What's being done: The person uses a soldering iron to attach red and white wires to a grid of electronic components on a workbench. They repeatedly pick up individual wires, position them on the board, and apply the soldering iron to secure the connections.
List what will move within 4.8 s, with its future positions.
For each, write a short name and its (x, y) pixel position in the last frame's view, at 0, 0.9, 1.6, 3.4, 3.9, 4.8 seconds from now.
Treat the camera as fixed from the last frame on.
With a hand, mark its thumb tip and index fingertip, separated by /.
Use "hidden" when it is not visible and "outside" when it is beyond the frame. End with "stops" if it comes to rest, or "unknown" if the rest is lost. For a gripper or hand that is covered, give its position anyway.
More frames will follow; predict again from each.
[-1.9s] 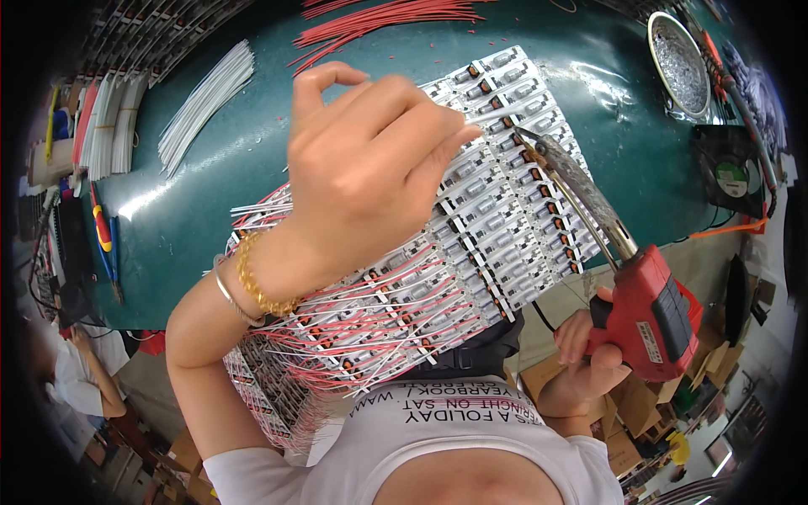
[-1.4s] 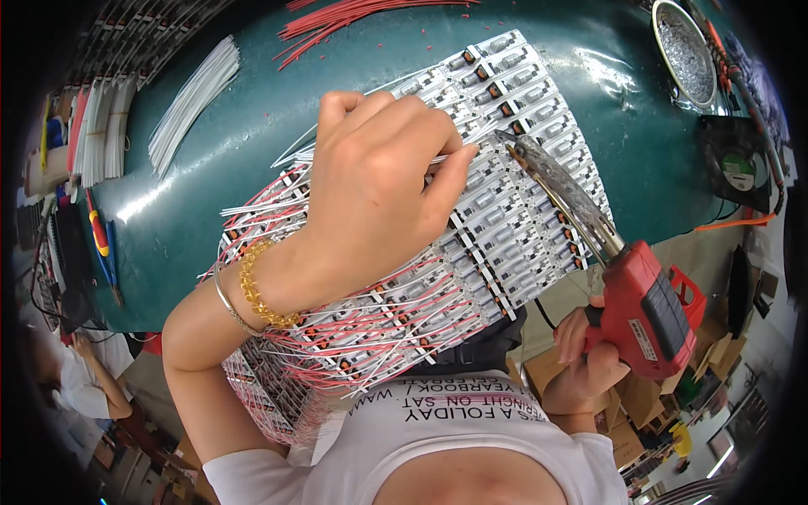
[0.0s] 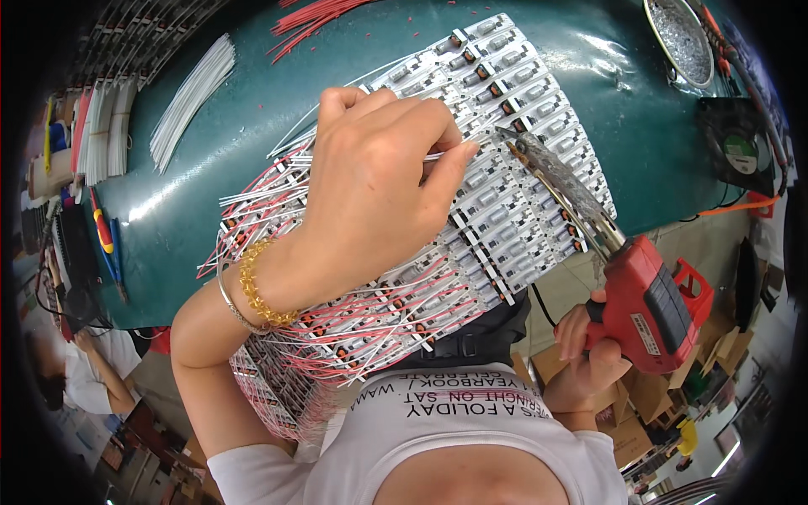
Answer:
red soldering gun: (635, 271) (629, 270) (639, 290) (634, 300) (654, 312) (640, 315)
small bunch of white wires: (436, 155) (437, 155) (457, 170) hidden hidden hidden
left hand: (460, 151)/(440, 158) (461, 148)/(441, 156) (471, 165)/(458, 171) (486, 177)/(470, 192) (492, 179)/(478, 192) (495, 197)/(485, 208)
right hand: (613, 356)/(598, 278) (606, 354)/(594, 273) (615, 373)/(600, 287) (608, 378)/(601, 303) (626, 386)/(612, 306) (617, 390)/(608, 309)

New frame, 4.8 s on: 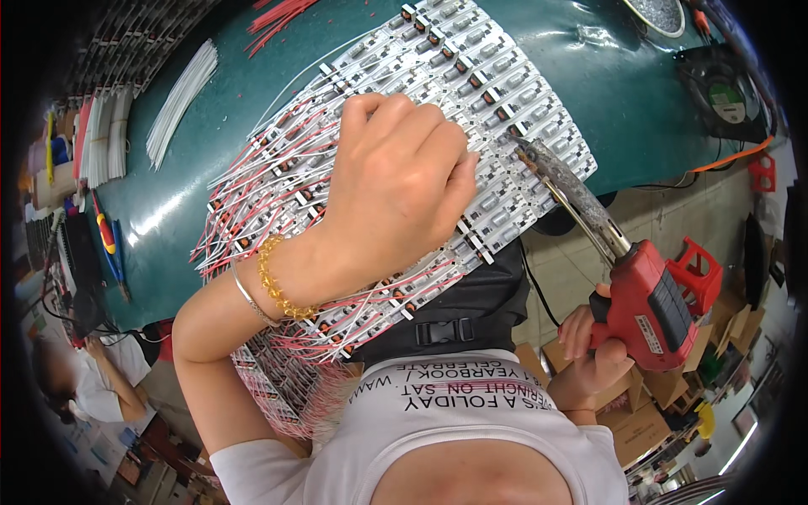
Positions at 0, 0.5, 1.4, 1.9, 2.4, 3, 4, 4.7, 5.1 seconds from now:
red soldering gun: (639, 274) (636, 285) (634, 286) (645, 276) (655, 270) (665, 274) (633, 308) (645, 314) (628, 312)
few white wires: hidden hidden hidden hidden hidden (266, 110) (503, 181) (517, 200) (514, 196)
left hand: (462, 157)/(450, 166) (462, 170)/(458, 177) (466, 170)/(456, 180) (465, 173)/(455, 174) (190, 76)/(185, 78) (264, 84)/(260, 80) (481, 187)/(463, 197) (492, 202)/(476, 214) (492, 202)/(477, 216)
right hand: (621, 358)/(605, 273) (619, 367)/(598, 295) (608, 362)/(602, 291) (620, 359)/(606, 273) (632, 342)/(615, 269) (640, 340)/(622, 274) (605, 383)/(599, 305) (620, 390)/(611, 306) (603, 384)/(597, 321)

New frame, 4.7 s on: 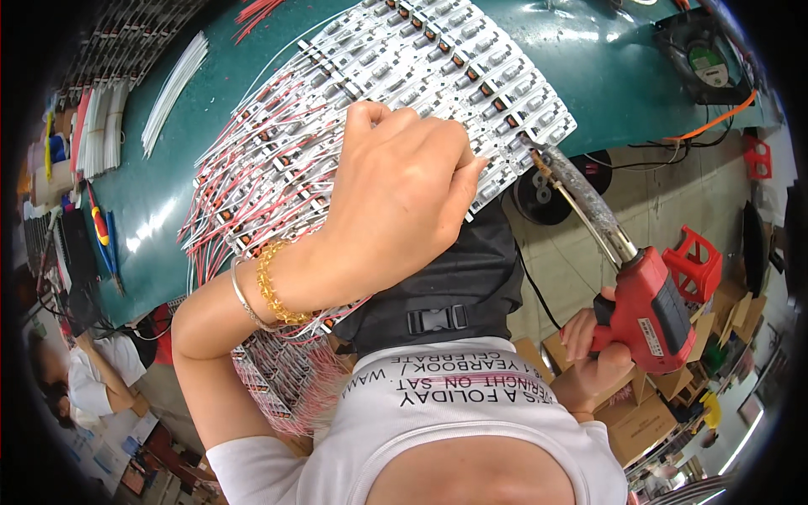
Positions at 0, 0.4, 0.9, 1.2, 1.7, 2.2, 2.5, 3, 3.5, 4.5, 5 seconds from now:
red soldering gun: (644, 280) (626, 279) (638, 280) (635, 287) (650, 289) (640, 288) (654, 280) (657, 240) (653, 209) (663, 196) (651, 139)
small bunch of red wires: hidden hidden hidden hidden hidden hidden hidden outside outside outside (323, 47)
left hand: (469, 162)/(452, 174) (469, 164)/(453, 176) (474, 164)/(457, 175) (482, 175)/(469, 184) (483, 179)/(476, 187) (484, 177)/(473, 186) (482, 171)/(478, 176) (186, 58)/(179, 57) outside outside (333, 11)/(311, 21)
right hand: (624, 362)/(608, 277) (605, 356)/(594, 293) (615, 361)/(603, 281) (615, 364)/(601, 293) (623, 366)/(611, 290) (616, 362)/(607, 288) (631, 356)/(617, 276) (646, 306)/(622, 240) (642, 280)/(617, 220) (657, 266)/(622, 208) (660, 248)/(604, 155)

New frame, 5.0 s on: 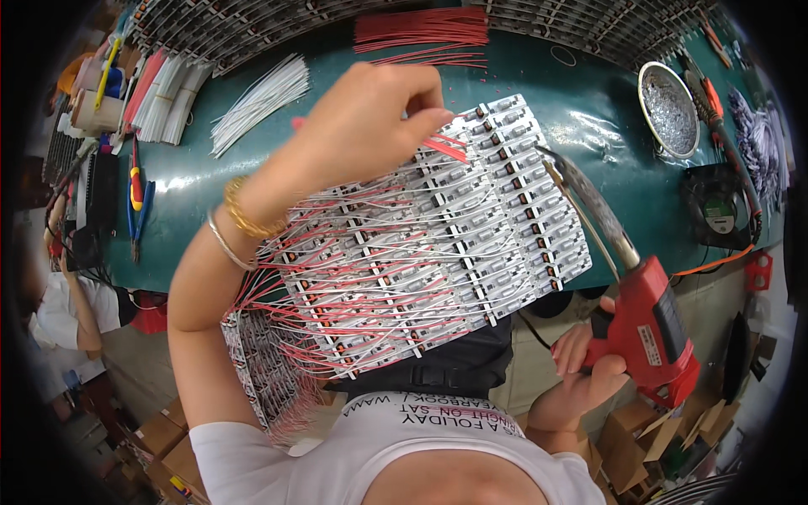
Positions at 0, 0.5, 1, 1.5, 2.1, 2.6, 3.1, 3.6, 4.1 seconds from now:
red soldering gun: (643, 290) (607, 224) (609, 230) (621, 243) (601, 248) (613, 257) (613, 275) (605, 276) (614, 278)
small bunch of red wires: (423, 140) (401, 160) (403, 156) (404, 152) (402, 161) (403, 158) (410, 168) (408, 167) (429, 172)
left hand: (445, 115)/(421, 113) (454, 133)/(436, 132) unknown
right hand: (624, 370)/(606, 291) (611, 296)/(583, 255) (601, 299)/(586, 260) (604, 322)/(588, 256) (589, 309)/(574, 281) (596, 331)/(584, 269) (599, 346)/(584, 284) (580, 341)/(577, 295) (590, 352)/(581, 286)

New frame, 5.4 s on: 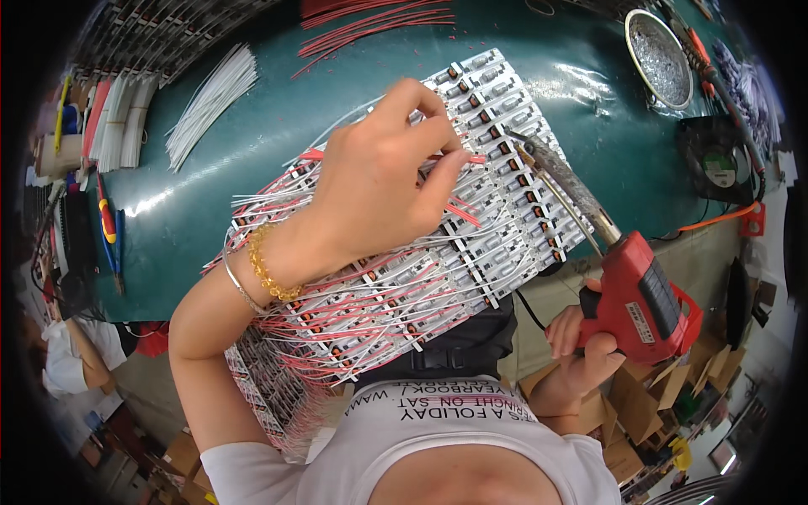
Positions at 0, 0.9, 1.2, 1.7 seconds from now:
small bunch of red wires: (407, 167) (396, 172) (419, 179) (403, 186)
left hand: (447, 153)/(440, 148) (452, 153)/(446, 154) (458, 164)/(454, 159) (459, 171)/(453, 167)
right hand: (610, 347)/(592, 271) (602, 351)/(585, 277) (616, 355)/(595, 280) (605, 355)/(587, 288)

